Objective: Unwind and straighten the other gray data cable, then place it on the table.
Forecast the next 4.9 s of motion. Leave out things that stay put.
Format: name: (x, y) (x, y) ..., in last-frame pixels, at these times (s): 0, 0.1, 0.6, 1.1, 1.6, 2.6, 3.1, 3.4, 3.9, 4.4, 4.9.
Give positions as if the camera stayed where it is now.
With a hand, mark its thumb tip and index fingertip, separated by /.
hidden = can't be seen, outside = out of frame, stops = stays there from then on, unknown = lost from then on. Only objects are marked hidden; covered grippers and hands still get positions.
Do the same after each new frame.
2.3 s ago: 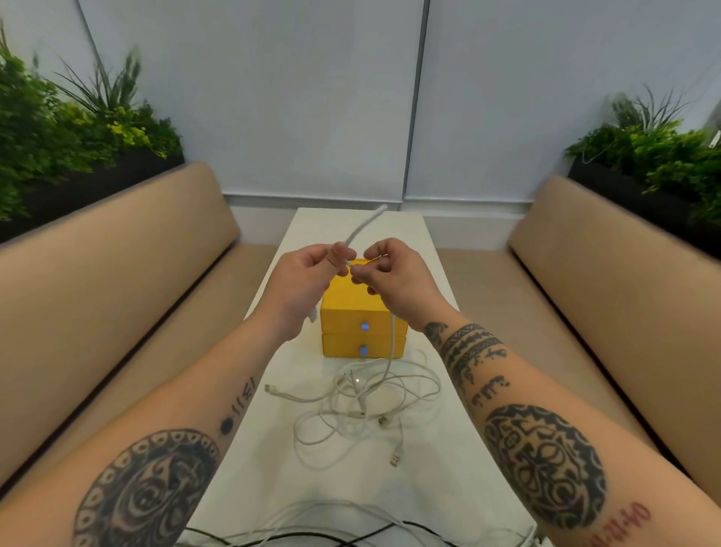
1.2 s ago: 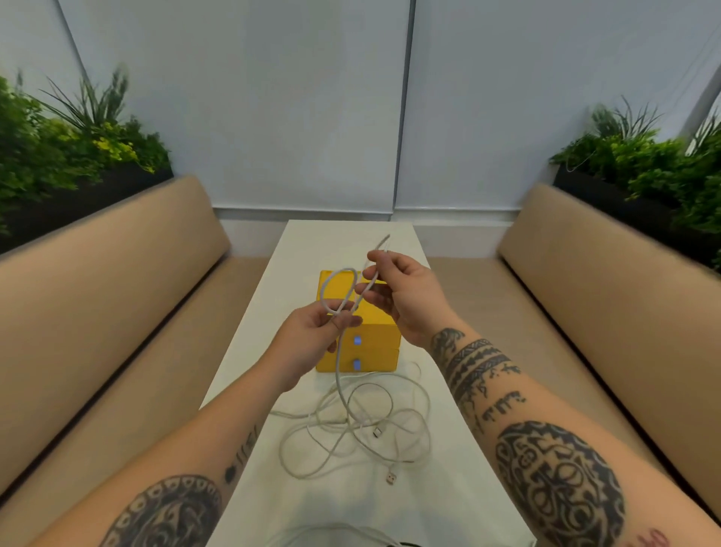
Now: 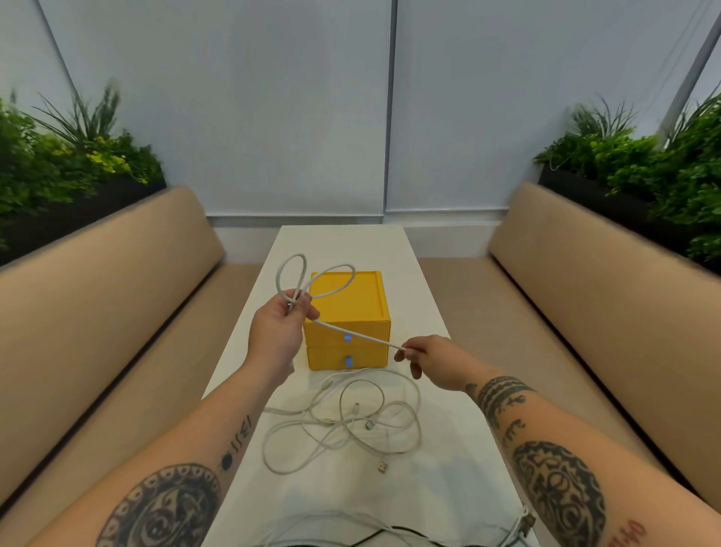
gray data cable: (332, 327) (337, 330) (377, 339) (350, 311) (328, 311) (373, 299) (374, 301) (377, 314) (368, 346) (339, 385) (301, 442)
left hand: (304, 293)/(313, 304) (308, 296)/(315, 306) (351, 312)/(354, 316) (345, 291)/(354, 299) (312, 285)/(322, 300) (298, 316)/(299, 339) (341, 278)/(352, 300) (331, 292)/(337, 310) (289, 322)/(292, 329) (226, 369)/(243, 375) (175, 413)/(175, 434)
right hand: (408, 346)/(399, 362) (412, 350)/(401, 364) (491, 382)/(490, 383) (365, 311)/(355, 330) (345, 314)/(337, 334) (411, 296)/(406, 301) (401, 293)/(394, 291) (417, 306)/(410, 318) (449, 346)/(443, 362) (462, 391)/(456, 383) (463, 440)/(458, 444)

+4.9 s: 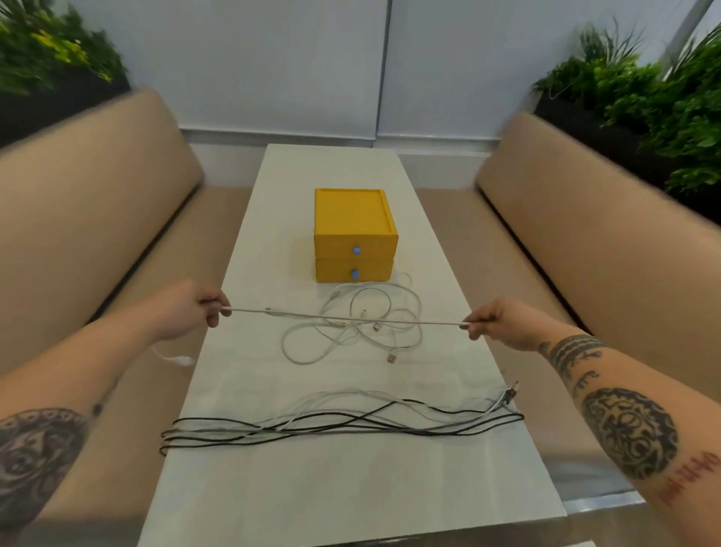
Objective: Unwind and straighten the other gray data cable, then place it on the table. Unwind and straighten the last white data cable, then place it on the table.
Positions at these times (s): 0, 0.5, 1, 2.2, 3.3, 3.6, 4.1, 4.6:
gray data cable: (347, 319) (311, 391) (320, 398) (351, 378) (382, 374) stops
gray data cable: (323, 326) (323, 326) (323, 326) (323, 326) (366, 269) (376, 201) (405, 183) (403, 203)
left hand: (215, 304)/(221, 320) (187, 383)/(195, 392) (280, 418)/(277, 383) (307, 388)/(303, 389) (345, 300)/(347, 303) (347, 262)/(350, 266) (344, 254)/(348, 257) (372, 207)/(375, 206)
right hand: (471, 330)/(467, 332) (441, 379)/(434, 379) (371, 426)/(384, 386) (380, 397)/(384, 395) (385, 260)/(383, 263) (396, 191)/(397, 193) (445, 188)/(443, 191) (419, 210)/(438, 172)

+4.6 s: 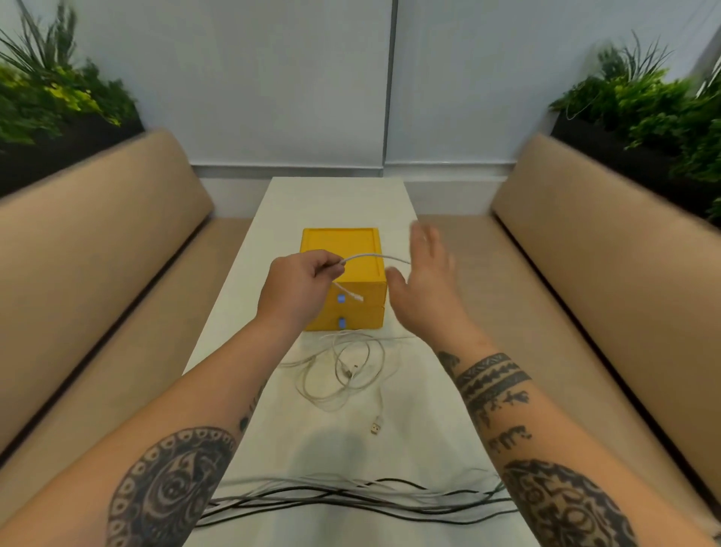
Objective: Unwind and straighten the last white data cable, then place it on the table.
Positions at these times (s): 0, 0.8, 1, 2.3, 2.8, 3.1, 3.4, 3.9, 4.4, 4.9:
gray data cable: (377, 255) (355, 272) (353, 270) (357, 225) (333, 229) (348, 218) (340, 239) (301, 236) (329, 286) (363, 264)
left hand: (338, 263)/(343, 261) (301, 295)/(305, 305) (291, 293)/(301, 299) (359, 241)/(362, 245) (262, 189)/(283, 201) (305, 235)/(309, 251) (342, 244)/(355, 254) (277, 209)/(293, 223) (285, 259)/(291, 273) (314, 235)/(325, 266)
right hand: (391, 266)/(414, 222) (392, 245)/(388, 253) (384, 250)/(381, 255) (367, 258)/(361, 275) (417, 264)/(404, 278) (401, 255)/(383, 261) (360, 269)/(352, 284) (396, 283)/(386, 305) (448, 323)/(442, 342) (478, 368)/(474, 357)

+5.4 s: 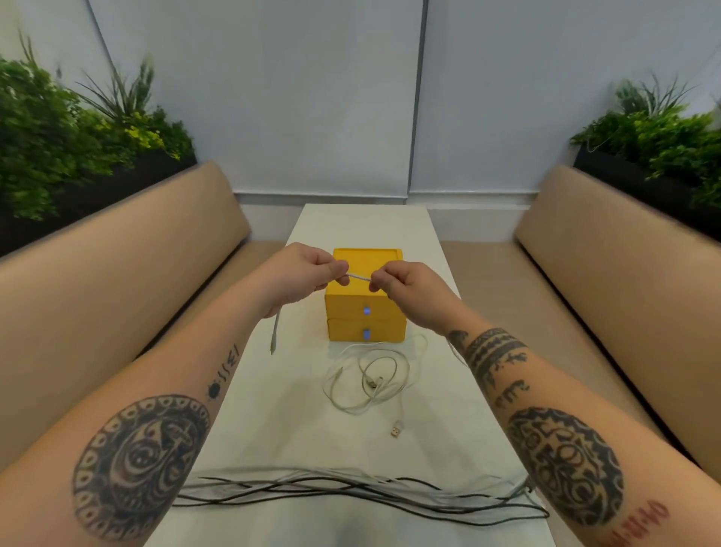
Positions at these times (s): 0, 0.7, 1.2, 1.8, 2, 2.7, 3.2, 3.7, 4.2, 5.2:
gray data cable: (360, 277) (317, 347) (279, 434) (304, 451) (305, 459) (332, 473) (343, 475) (354, 477) (354, 477) hidden
gray-beige data cable: (379, 369) (379, 369) (379, 369) (379, 369) (379, 369) (379, 369) (379, 369) (379, 369) (377, 367) (408, 295)
left hand: (347, 259)/(347, 280) (234, 347)/(253, 362) (158, 439)/(157, 457) (244, 463)/(257, 460) (249, 468)/(246, 487) (242, 481)/(242, 489) (270, 458)/(272, 465) (321, 444)/(316, 414) (347, 416)/(336, 390) (347, 407)/(333, 392)
right hand: (374, 271)/(370, 291) (376, 338)/(378, 356) (371, 424)/(371, 440) (339, 435)/(340, 449) (343, 445)/(344, 457) (411, 502)/(409, 492) (409, 496)/(408, 496) (403, 449)/(407, 424) (373, 382)/(386, 371) (401, 254)/(392, 260)

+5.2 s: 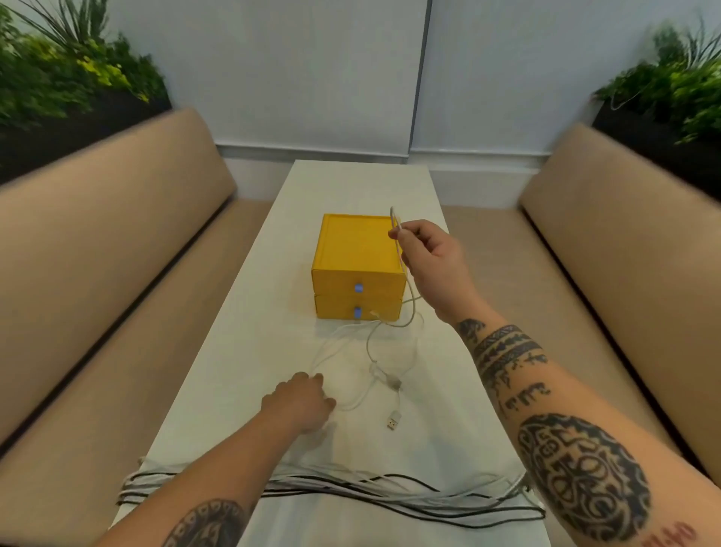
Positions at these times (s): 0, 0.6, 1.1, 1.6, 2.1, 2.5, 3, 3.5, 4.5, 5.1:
gray-beige data cable: (406, 276) (408, 250) (399, 221) (392, 266) (386, 282) (390, 303) (396, 346) (358, 297) (298, 355) (279, 439)
left hand: (333, 396)/(318, 377) (393, 177)/(404, 169) (335, 191)/(340, 207) (321, 220)/(324, 239) (295, 241)/(293, 255) (295, 262)/(295, 274) (353, 283)/(348, 295) (304, 299)/(303, 327) (175, 368)/(181, 372) (113, 454)/(118, 467)
right hand: (400, 230)/(389, 237) (425, 208)/(412, 214) (484, 249)/(475, 267) (488, 285)/(482, 301) (488, 325)/(474, 339) (497, 353)/(496, 364) (436, 345)/(428, 319) (407, 302)/(397, 322) (364, 373)/(362, 376) (391, 460)/(389, 468)

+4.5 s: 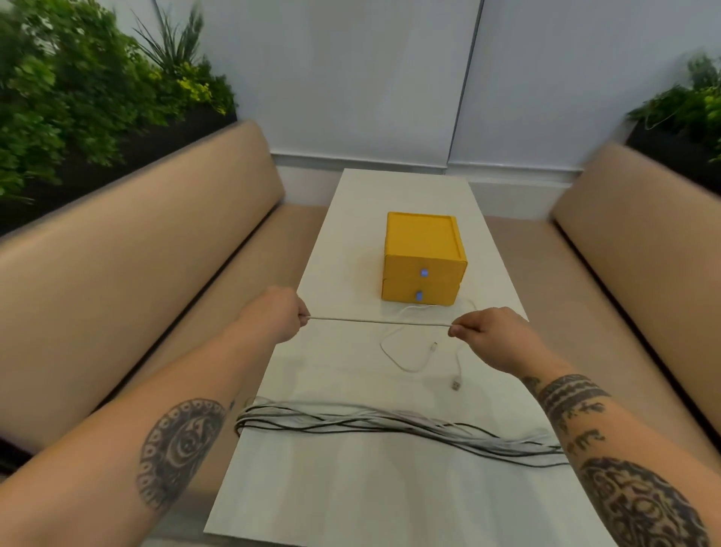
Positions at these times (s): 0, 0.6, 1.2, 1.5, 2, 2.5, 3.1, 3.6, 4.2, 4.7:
gray-beige data cable: (379, 323) (357, 395) (379, 406) (381, 409) (409, 417) stops
thin white data cable: (419, 308) (419, 308) (419, 308) (419, 308) (419, 308) (422, 306) (427, 299) (447, 289) (423, 308) (407, 240)
left hand: (295, 319)/(297, 324) (238, 388)/(243, 397) (307, 408)/(313, 404) (312, 404)/(316, 399) (382, 374)/(383, 375) (427, 362)/(420, 363) (417, 304)/(425, 312) (411, 192)/(420, 200) (357, 146)/(371, 151) (273, 180)/(284, 182)
right hand: (454, 325)/(449, 331) (469, 402)/(468, 407) (448, 417)/(446, 407) (449, 424)/(450, 423) (459, 384)/(455, 382) (460, 382)/(453, 380) (444, 306)/(437, 306) (433, 206)/(426, 219) (420, 210)/(410, 223) (445, 251)/(437, 266)

